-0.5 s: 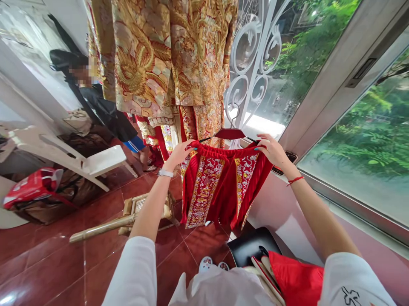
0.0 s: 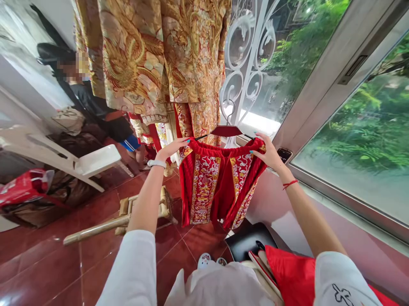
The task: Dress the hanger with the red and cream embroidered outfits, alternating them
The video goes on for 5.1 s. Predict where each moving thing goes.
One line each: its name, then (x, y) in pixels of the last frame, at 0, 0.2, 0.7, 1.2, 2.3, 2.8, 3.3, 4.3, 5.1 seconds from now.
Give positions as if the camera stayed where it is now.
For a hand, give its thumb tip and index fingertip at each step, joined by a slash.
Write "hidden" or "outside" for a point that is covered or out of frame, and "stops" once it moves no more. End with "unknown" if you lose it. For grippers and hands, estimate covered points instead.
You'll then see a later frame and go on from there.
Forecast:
left hand: (189, 141)/(190, 138) (209, 165)/(206, 159) (227, 171)/(226, 175) (227, 202)/(226, 211) (226, 207)/(224, 214) (226, 211)/(225, 219) (226, 211)/(226, 220) unknown
right hand: (252, 152)/(252, 137) (253, 158)/(253, 143) (249, 186)/(248, 180) (217, 170)/(218, 174) unknown

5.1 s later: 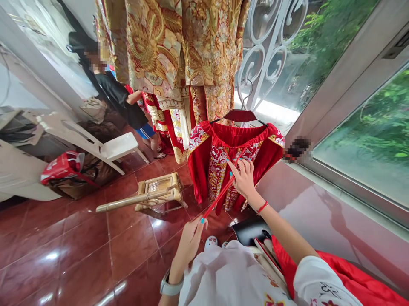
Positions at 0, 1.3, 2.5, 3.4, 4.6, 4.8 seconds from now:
left hand: (204, 218)/(205, 232) (223, 145)/(230, 143) (228, 156)/(228, 149) (220, 135)/(212, 143) (236, 140)/(241, 137) (236, 136)/(239, 138)
right hand: (233, 174)/(226, 162) (234, 168)/(229, 165) (265, 160)/(264, 156) (264, 140)/(265, 139) (238, 137)/(236, 141) (243, 136)/(239, 139)

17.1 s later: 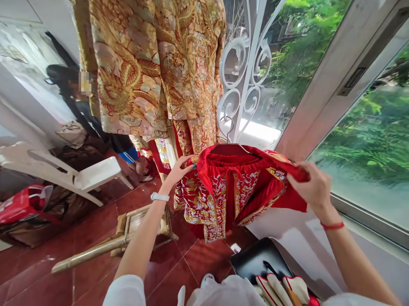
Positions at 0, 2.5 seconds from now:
red embroidered jacket: (220, 197) (203, 190)
left hand: (194, 164)/(195, 156) (245, 177)/(248, 174)
right hand: (290, 172)/(293, 168) (254, 196)/(249, 182)

